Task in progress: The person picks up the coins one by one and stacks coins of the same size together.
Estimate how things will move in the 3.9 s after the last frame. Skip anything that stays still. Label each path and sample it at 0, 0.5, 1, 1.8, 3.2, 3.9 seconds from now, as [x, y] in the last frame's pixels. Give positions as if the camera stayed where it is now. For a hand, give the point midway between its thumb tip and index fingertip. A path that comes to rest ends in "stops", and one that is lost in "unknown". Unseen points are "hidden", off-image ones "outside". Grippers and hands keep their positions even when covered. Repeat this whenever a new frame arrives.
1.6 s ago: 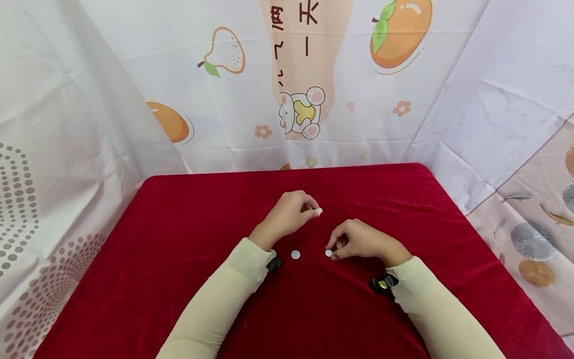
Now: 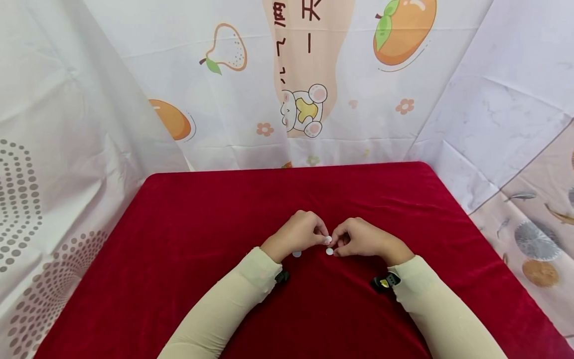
small silver coin: [328, 238] [327, 242] [328, 247] stops
left hand: [327, 243] [325, 247] [326, 252] [323, 257] stops

